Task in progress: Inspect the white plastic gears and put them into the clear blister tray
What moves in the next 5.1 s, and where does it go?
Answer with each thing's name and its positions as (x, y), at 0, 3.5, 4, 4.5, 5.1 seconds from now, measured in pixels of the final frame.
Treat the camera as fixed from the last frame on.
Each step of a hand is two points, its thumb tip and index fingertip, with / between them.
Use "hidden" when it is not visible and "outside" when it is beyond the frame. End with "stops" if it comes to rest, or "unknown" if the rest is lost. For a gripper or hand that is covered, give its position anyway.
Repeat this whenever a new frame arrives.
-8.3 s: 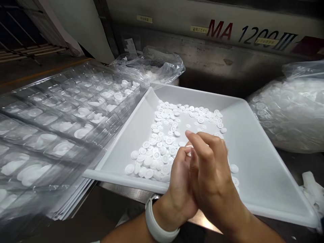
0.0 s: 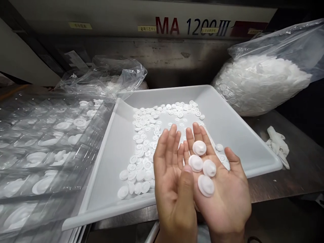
handful of white plastic gears: hidden hidden hidden (183, 178) (172, 160)
left hand: (186, 161)/(171, 131) (58, 100)/(62, 96) unknown
right hand: (226, 143)/(210, 125) (189, 183)/(185, 172) (159, 193)/(153, 178) (178, 188)/(183, 187) (169, 176)/(157, 163)

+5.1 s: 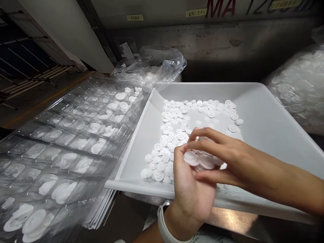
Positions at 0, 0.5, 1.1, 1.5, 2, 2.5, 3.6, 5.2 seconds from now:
handful of white plastic gears: (201, 159) (205, 159) (205, 156) (205, 158) (204, 157) (204, 157) (206, 157) (214, 160)
left hand: (191, 143)/(203, 140) (194, 140)/(201, 131) (196, 140)/(206, 127) (194, 139)/(205, 127) (195, 140)/(208, 127) (192, 141)/(205, 130) (195, 141)/(203, 131) (206, 143)/(220, 130)
right hand: (196, 175)/(185, 157) (214, 155)/(199, 145) (216, 146)/(203, 129) (219, 143)/(220, 148) (224, 159)/(216, 147) (215, 163)/(207, 147) (230, 131)/(219, 127) (220, 142)/(221, 146)

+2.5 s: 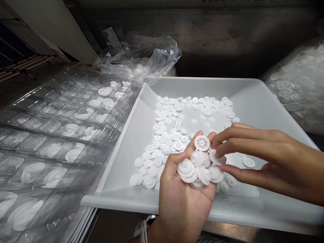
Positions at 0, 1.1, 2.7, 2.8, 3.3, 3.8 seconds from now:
handful of white plastic gears: (200, 165) (203, 164) (212, 170) (213, 170) (212, 169) (211, 170)
left hand: (187, 146)/(201, 132) (191, 146)/(199, 133) (203, 149)/(219, 134) (203, 149)/(219, 134) (201, 148)/(218, 135) (203, 147)/(218, 139)
right hand: (214, 175)/(205, 153) (232, 137)/(218, 131) (220, 149)/(221, 152) (217, 141)/(224, 148) (229, 161)/(224, 155) unknown

